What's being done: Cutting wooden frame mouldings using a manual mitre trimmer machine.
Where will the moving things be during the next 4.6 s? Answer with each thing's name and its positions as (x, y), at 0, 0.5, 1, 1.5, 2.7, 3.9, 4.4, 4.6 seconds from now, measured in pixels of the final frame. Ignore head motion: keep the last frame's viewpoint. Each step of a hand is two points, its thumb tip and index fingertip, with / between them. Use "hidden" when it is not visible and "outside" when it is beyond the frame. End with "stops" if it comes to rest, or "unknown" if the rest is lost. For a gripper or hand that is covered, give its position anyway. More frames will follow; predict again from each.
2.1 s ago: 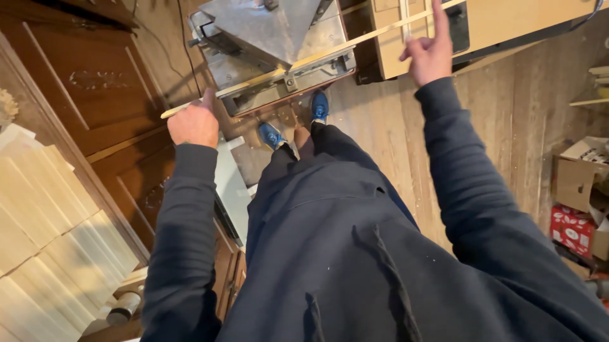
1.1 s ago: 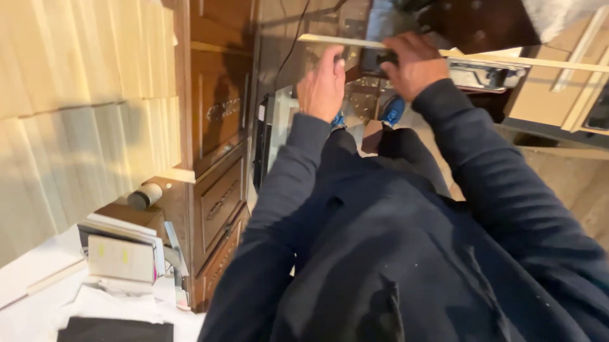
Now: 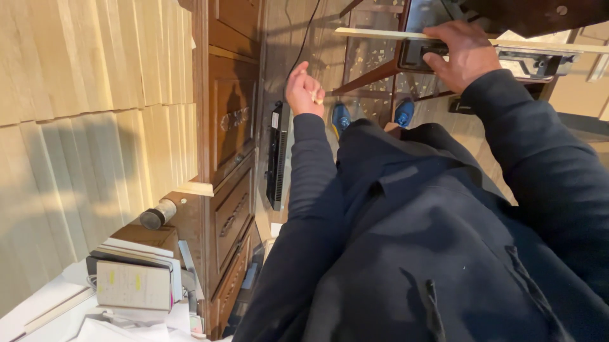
long thin wooden moulding strip: (523, 46) (511, 44) (510, 43) (512, 41) (565, 28) (493, 31) (475, 39) (477, 36)
small wooden offcut: (315, 96) (335, 77) (345, 70) (345, 69) (371, 92) hidden hidden hidden
left hand: (305, 72)/(307, 64) (331, 45)/(325, 28) (337, 37)/(334, 27) (337, 36)/(335, 26) (374, 98)/(375, 99) (421, 34)/(421, 30) stops
right hand: (429, 57)/(432, 34) (430, 56)/(431, 34) (431, 57)/(431, 34) (433, 55)/(434, 32) (439, 48)/(440, 18) (464, 60)/(467, 33) (486, 99)/(484, 90) (478, 99)/(475, 91)

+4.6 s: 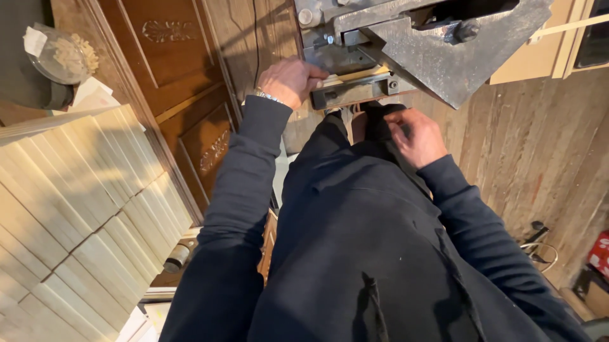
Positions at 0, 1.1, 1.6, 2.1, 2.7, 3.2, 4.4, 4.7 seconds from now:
long thin wooden moulding strip: (376, 71) (373, 67) (371, 68) (369, 67) (371, 61) (376, 61) (500, 41) (500, 39)
left hand: (319, 82)/(325, 74) (308, 76)/(322, 68) (311, 79)/(321, 70) (314, 79)/(322, 70) (309, 76)/(321, 64) (309, 81)/(324, 64) (358, 70)/(353, 66) (354, 70)/(351, 69)
right hand: (394, 127)/(391, 118) (289, 129)/(284, 128) (289, 127)/(288, 129) (291, 123)/(287, 125) (293, 95)/(274, 97) (295, 96)/(278, 95) (386, 140)/(383, 147) (400, 134)/(403, 140)

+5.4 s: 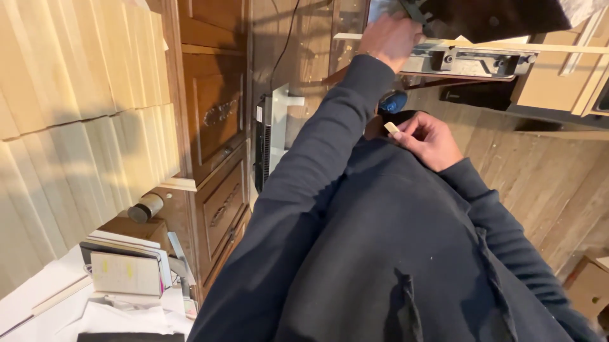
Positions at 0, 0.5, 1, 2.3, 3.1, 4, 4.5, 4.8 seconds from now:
long thin wooden moulding strip: (504, 47) (510, 47) (515, 47) (523, 46) (603, 57) (594, 65) stops
small wooden offcut: (392, 130) (392, 134) (392, 134) (405, 132) hidden hidden hidden hidden
left hand: (418, 33)/(413, 36) (421, 36)/(420, 37) (418, 33)/(418, 37) (410, 34)/(422, 37) (416, 58)/(417, 52) (415, 59)/(418, 54) (409, 57)/(408, 45) (412, 58)/(410, 42)
right hand: (399, 135)/(407, 137) (398, 139)/(406, 144) (397, 139)/(405, 143) (412, 139)/(415, 134) (524, 60)/(527, 52) (509, 78)/(510, 72) (520, 66)/(522, 61) (519, 65)/(524, 59)

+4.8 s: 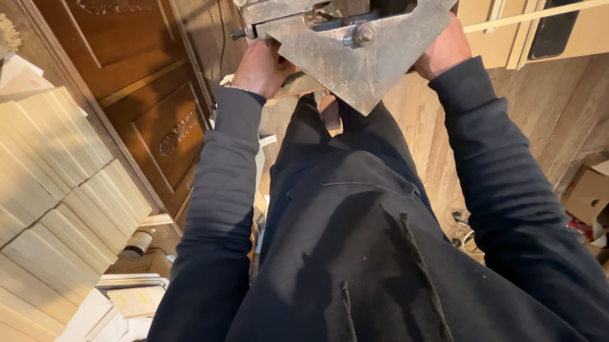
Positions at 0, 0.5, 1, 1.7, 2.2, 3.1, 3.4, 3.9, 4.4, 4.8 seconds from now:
long thin wooden moulding strip: (472, 28) (463, 30) (455, 31) (450, 34) (445, 33) (301, 57) (302, 59) (305, 62) (311, 63) hidden
left hand: (296, 64)/(291, 46) (298, 63)/(295, 41) (297, 63)/(297, 45) (297, 62)/(297, 49) (293, 63)/(297, 53) (299, 63)/(295, 58) (294, 63)/(287, 59) (301, 62)/(299, 54) (302, 61)/(300, 51) (301, 62)/(295, 54)
right hand: (405, 42)/(408, 34) (388, 54)/(392, 37) (376, 69)/(378, 44) (376, 61)/(375, 39) (374, 55)/(376, 33) (378, 53)/(378, 30) (379, 53)/(377, 33) (391, 57)/(389, 39) (390, 57)/(385, 46) (390, 54)/(383, 42)

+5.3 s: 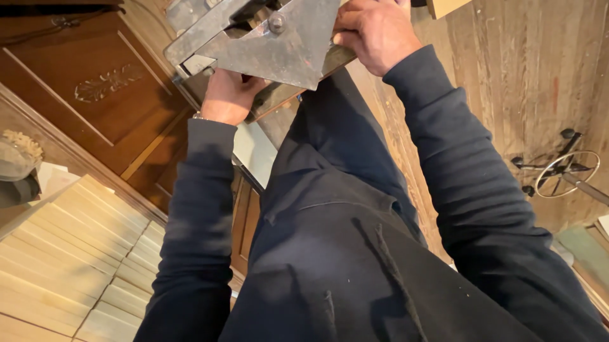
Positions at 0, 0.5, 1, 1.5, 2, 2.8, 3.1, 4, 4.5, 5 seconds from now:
long thin wooden moulding strip: hidden hidden (277, 69) (277, 68) (278, 69) (399, 4) (401, 7) (285, 70) outside outside
left hand: (263, 78)/(256, 62) (265, 77)/(264, 69) (265, 77)/(263, 67) (264, 76)/(262, 67) (266, 77)/(263, 68) (268, 79)/(266, 70) (276, 83)/(273, 75) (270, 81)/(268, 72) (272, 84)/(269, 76) (274, 84)/(272, 78)
right hand: (340, 39)/(337, 33) (339, 39)/(331, 32) (349, 41)/(338, 34) (352, 37)/(339, 31) (349, 44)/(336, 36) (351, 46)/(347, 31) (361, 52)/(350, 41) (347, 47)/(345, 28) (356, 37)/(350, 22) (363, 44)/(353, 27)

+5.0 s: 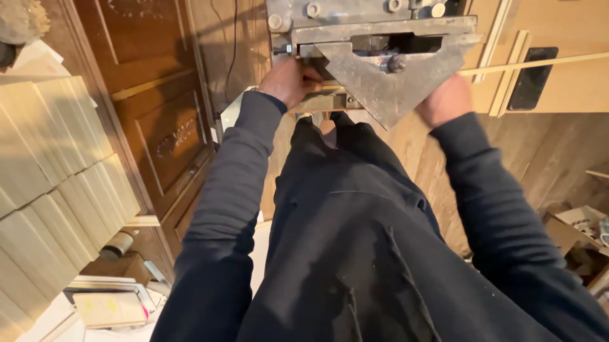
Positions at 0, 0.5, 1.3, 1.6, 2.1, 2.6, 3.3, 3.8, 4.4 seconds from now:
long thin wooden moulding strip: (468, 72) (477, 76) (480, 71) (461, 76) (408, 74) (410, 78) (414, 75) (422, 83) (472, 71)
left hand: (318, 85)/(318, 80) (321, 86)/(321, 79) (320, 81)/(322, 78) (316, 71)/(322, 73) (319, 61)/(319, 59) (318, 61)/(317, 58) (327, 61)/(320, 56) (322, 72)/(323, 67) (315, 85)/(315, 77)
right hand: (410, 89)/(409, 73) (349, 94)/(353, 105) (351, 91)/(353, 97) (353, 89)/(360, 106) (350, 86)/(352, 76) (350, 88)/(353, 74) (350, 91)/(353, 75) (441, 90)/(440, 88) (430, 56)/(446, 41)

